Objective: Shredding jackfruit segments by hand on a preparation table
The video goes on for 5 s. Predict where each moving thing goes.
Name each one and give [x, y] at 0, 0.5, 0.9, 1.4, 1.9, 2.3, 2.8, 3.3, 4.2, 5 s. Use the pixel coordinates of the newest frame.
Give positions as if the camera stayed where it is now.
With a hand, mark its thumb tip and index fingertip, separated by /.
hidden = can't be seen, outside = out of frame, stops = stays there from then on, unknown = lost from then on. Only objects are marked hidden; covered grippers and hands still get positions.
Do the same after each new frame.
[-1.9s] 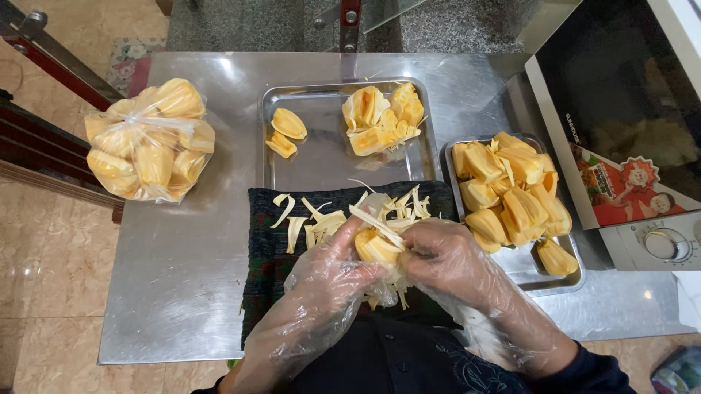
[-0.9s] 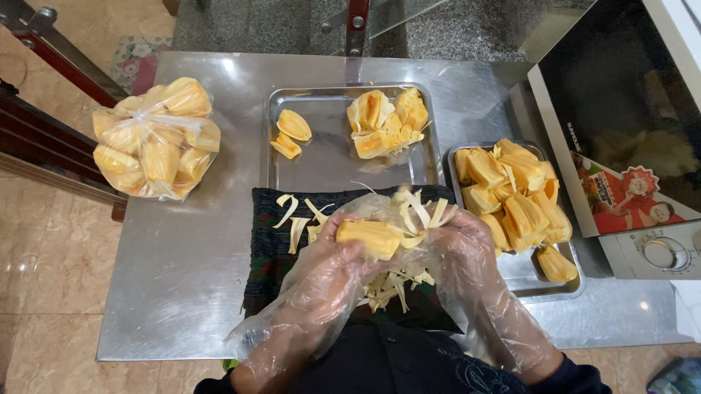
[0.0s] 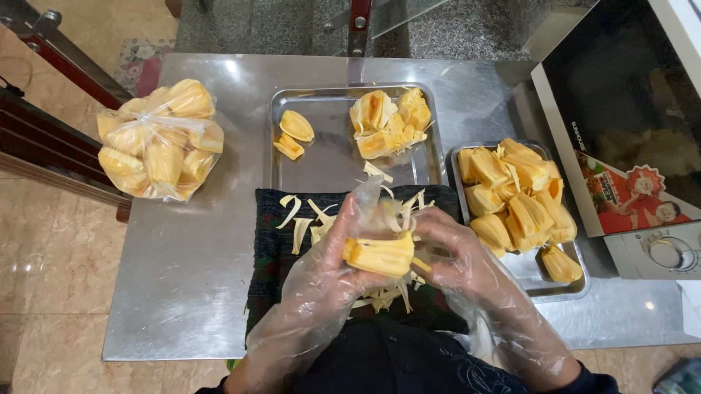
yellow jackfruit pod: [379, 255] [388, 252] [378, 244] [373, 240] [376, 254] [385, 262] [393, 266] [387, 266] [387, 251] [380, 246]
left hand: [391, 279]/[354, 196] [387, 278]/[373, 206] [385, 264]/[363, 221] [386, 274]/[340, 200] [391, 278]/[366, 221] [388, 274]/[386, 246] [389, 280]/[393, 271] [392, 277]/[379, 257] [381, 273]/[379, 235] [388, 274]/[363, 232]
right hand: [417, 267]/[394, 234] [416, 269]/[411, 239] [428, 249]/[423, 230] [412, 262]/[423, 266] [401, 271]/[423, 278] [424, 267]/[410, 262] [420, 269]/[412, 265] [422, 267]/[412, 263] [419, 259]/[417, 228] [427, 246]/[434, 233]

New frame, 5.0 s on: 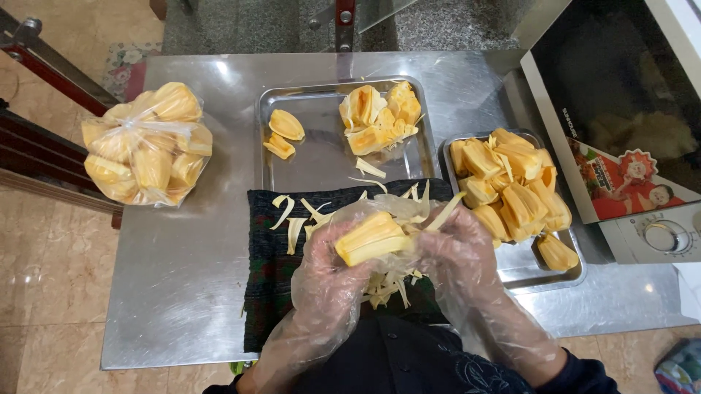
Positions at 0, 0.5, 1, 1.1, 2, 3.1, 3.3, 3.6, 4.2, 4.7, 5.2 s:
yellow jackfruit pod: [371, 239] [329, 228] [358, 239] [364, 245] [363, 238] [379, 257] [378, 258] [379, 259] [379, 255] [373, 244] [366, 238]
left hand: [380, 266]/[353, 225] [337, 251]/[319, 214] [365, 261]/[344, 225] [369, 265]/[352, 226] [368, 255]/[355, 227] [384, 277]/[379, 237] [385, 277]/[379, 237] [384, 278]/[375, 236] [386, 273]/[377, 238] [378, 265]/[365, 230] [366, 257]/[353, 224]
right hand: [417, 235]/[424, 223] [395, 258]/[421, 256] [411, 253]/[397, 233] [410, 252]/[397, 233] [405, 231]/[405, 230] [395, 264]/[391, 255] [397, 265]/[393, 258] [396, 264]/[395, 259] [402, 251]/[404, 258] [407, 241]/[411, 237] [427, 241]/[419, 214]

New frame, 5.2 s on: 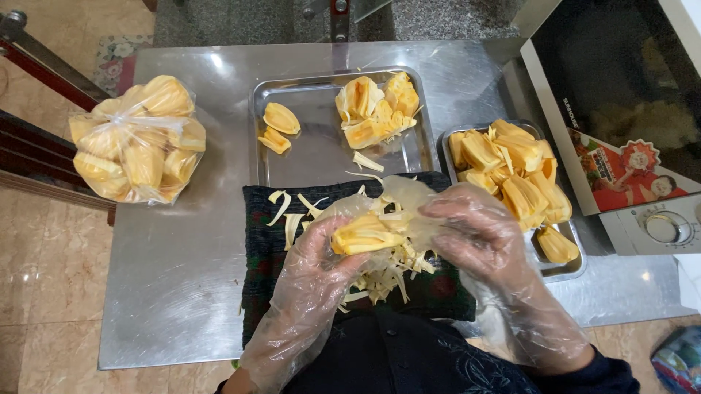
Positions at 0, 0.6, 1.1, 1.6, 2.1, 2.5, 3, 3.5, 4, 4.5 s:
yellow jackfruit pod: [366, 235] [372, 242] [367, 236] [367, 234] [375, 239] [373, 234] [373, 237] [362, 233] [354, 225] [305, 216]
thin yellow jackfruit strip: hidden hidden hidden hidden hidden hidden [421, 210] [427, 248] [412, 246] [443, 205]
left hand: [367, 255]/[353, 222] [384, 268]/[366, 223] [384, 252]/[353, 220] [385, 253]/[354, 217] [388, 258]/[371, 223] [388, 256]/[368, 221] [383, 261]/[356, 230] [370, 252]/[338, 223] [371, 245]/[332, 216] [310, 226]/[282, 207]
right hand: [430, 239]/[421, 211] [404, 251]/[395, 239] [397, 244]/[400, 230] [398, 247]/[397, 229] [403, 249]/[395, 215] [402, 238]/[402, 236] [416, 219]/[413, 205] [420, 252]/[420, 240] [398, 261]/[408, 226] [453, 220]/[449, 200]

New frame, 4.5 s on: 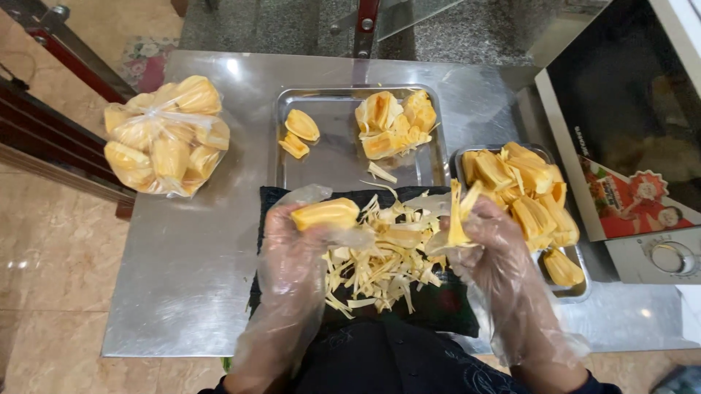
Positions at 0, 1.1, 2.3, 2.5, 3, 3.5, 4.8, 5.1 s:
yellow jackfruit pod: [325, 214] [332, 211] [410, 251] [426, 268] [555, 263] [541, 262] [553, 270] [553, 270]
thin yellow jackfruit strip: [459, 214] hidden hidden hidden hidden hidden [418, 212] [459, 203]
left hand: [331, 224]/[304, 204] [324, 220]/[316, 191] [397, 244]/[403, 234] [409, 257]/[408, 255] [394, 253]/[385, 200] [355, 255]/[345, 210] [300, 237]/[272, 203] [302, 234]/[281, 201]
right hand: [468, 230]/[465, 210] [465, 225]/[464, 202] [430, 289]/[440, 218] [437, 296]/[431, 262] [530, 280]/[556, 266] [523, 262]/[540, 265] [438, 215]/[433, 216] [484, 201]/[474, 217]

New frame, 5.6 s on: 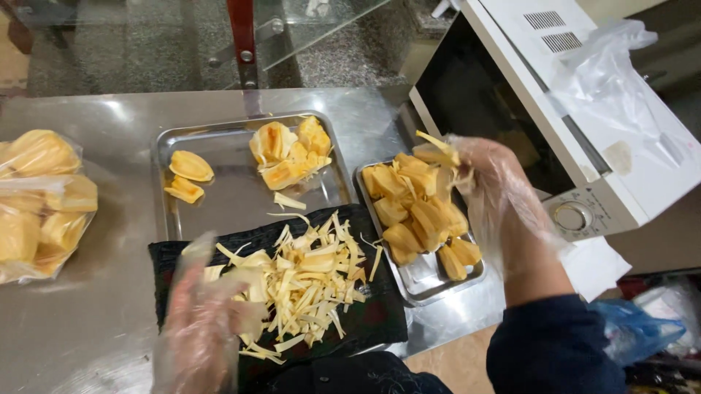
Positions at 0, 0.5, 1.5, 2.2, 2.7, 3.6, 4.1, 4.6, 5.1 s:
thin yellow jackfruit strip: [438, 150] [340, 239] [309, 241] [356, 266] [362, 217] [370, 148] [361, 148] [355, 149] [351, 142]
left hand: [216, 276]/[212, 245] [351, 268]/[339, 247] [287, 260]/[307, 238] [332, 292]/[344, 266] [296, 243]/[313, 226] [145, 289]/[210, 218] [143, 289]/[152, 245] [171, 276]/[174, 231] [167, 284]/[174, 240]
right hand: [453, 156]/[445, 160] [362, 236]/[351, 231] [381, 203]/[376, 176] [384, 271]/[332, 211] [415, 174]/[423, 135] [414, 183]/[405, 184] [370, 145]/[377, 148] [361, 145]/[369, 148] [369, 145]/[363, 141]

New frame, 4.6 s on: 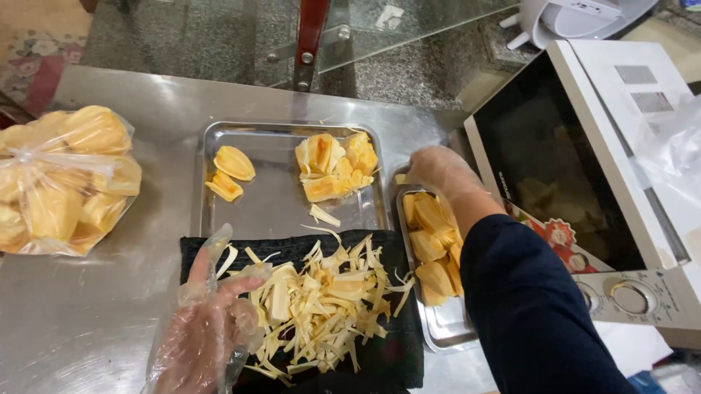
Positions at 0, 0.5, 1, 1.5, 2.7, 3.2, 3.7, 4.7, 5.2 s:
thin yellow jackfruit strip: [402, 178] [399, 171] [501, 180] [505, 223] [454, 220] stops
jackfruit pod with white fibers: [347, 286] [347, 286] [347, 286] [347, 286] [347, 286] [351, 288] [299, 315] [318, 336] [322, 341]
left hand: [201, 304]/[210, 246] [194, 306]/[206, 252] [200, 296]/[220, 243] [210, 306]/[228, 259] [186, 335]/[195, 259] [286, 351]/[319, 357] [299, 331]/[302, 290] [328, 365]/[323, 317] [331, 363]/[322, 322]
right hand: [410, 177]/[416, 180] [418, 178]/[411, 171] [506, 177]/[496, 173] [511, 238]/[504, 237] [399, 280]/[392, 261] [357, 312]/[358, 278] [372, 339]/[374, 276] [349, 345]/[347, 315] [345, 348]/[346, 327]

